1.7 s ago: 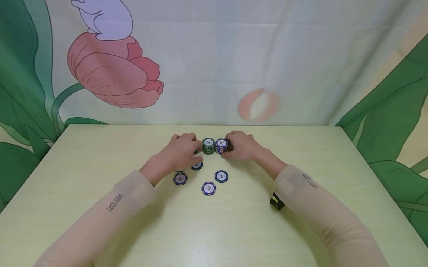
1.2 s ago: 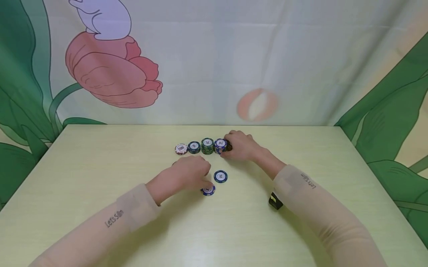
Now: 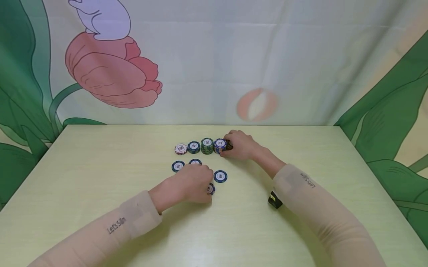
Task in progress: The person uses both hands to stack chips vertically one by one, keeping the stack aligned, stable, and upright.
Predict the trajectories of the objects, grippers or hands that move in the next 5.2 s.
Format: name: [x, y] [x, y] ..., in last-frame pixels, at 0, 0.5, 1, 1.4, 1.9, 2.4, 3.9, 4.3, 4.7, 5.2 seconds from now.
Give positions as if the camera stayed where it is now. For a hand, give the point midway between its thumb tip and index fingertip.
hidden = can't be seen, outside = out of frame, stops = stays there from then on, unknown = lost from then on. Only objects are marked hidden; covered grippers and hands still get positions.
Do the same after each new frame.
purple poker chip: [210, 189] [210, 174] [213, 155] [216, 148] [218, 145] stops
left hand: [203, 184] [203, 171] [206, 153] [210, 148] [213, 146] [213, 145] [208, 143] [197, 159] [183, 173] [180, 176]

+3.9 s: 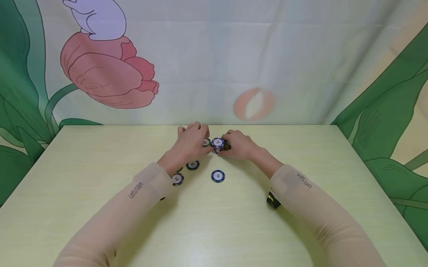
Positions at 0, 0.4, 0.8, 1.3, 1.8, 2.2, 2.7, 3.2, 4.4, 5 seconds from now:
purple poker chip: [177, 179] [177, 179] [175, 181] [180, 180] [186, 177] [185, 176] [190, 178] [191, 178] [199, 170] [210, 150]
left hand: [206, 143] [195, 159] [181, 173] [178, 176] [183, 174] [184, 172] [188, 175] [190, 176] [196, 166] [206, 150]

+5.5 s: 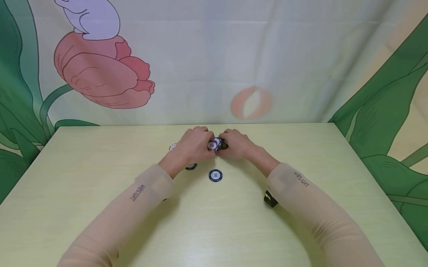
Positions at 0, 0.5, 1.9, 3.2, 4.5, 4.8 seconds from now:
blue poker chip: [215, 175] [215, 175] [215, 175] [204, 171] [191, 172] [192, 173]
left hand: [208, 146] [210, 143] [210, 143] [199, 169] [190, 171] [189, 171]
right hand: [213, 146] [213, 146] [213, 146] [204, 141] [191, 147] [191, 147]

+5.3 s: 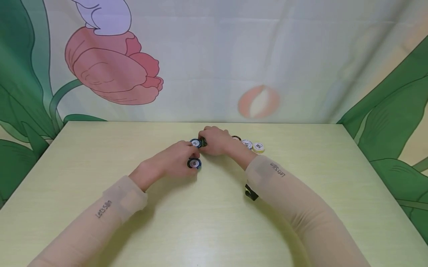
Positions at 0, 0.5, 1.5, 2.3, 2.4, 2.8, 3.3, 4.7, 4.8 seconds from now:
blue poker chip: [194, 163] [189, 150] [193, 144] stops
left hand: [193, 160] [189, 149] [190, 145] [191, 145] [191, 145] [191, 144] [186, 153] [184, 159] [185, 157]

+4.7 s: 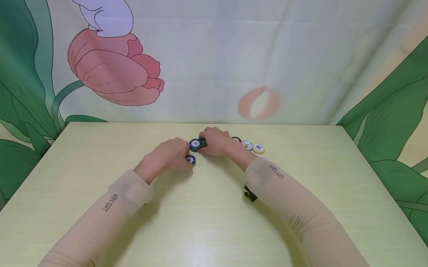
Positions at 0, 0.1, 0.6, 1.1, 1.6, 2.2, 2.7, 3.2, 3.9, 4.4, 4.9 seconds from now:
blue poker chip: [191, 159] [191, 156] [192, 146] [195, 144] stops
left hand: [184, 160] [185, 157] [187, 149] [190, 146] [189, 145] [191, 145] [191, 144] [189, 145] [175, 159] stops

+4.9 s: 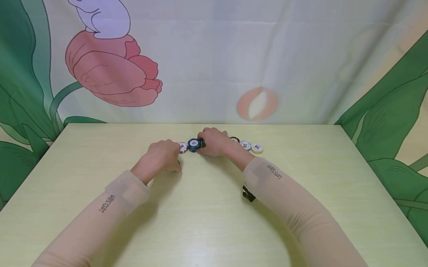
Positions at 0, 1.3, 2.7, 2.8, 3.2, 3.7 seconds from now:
blue poker chip: [179, 165] [192, 144] [194, 142] [194, 143] [194, 143] hidden
left hand: [175, 160] [189, 145] stops

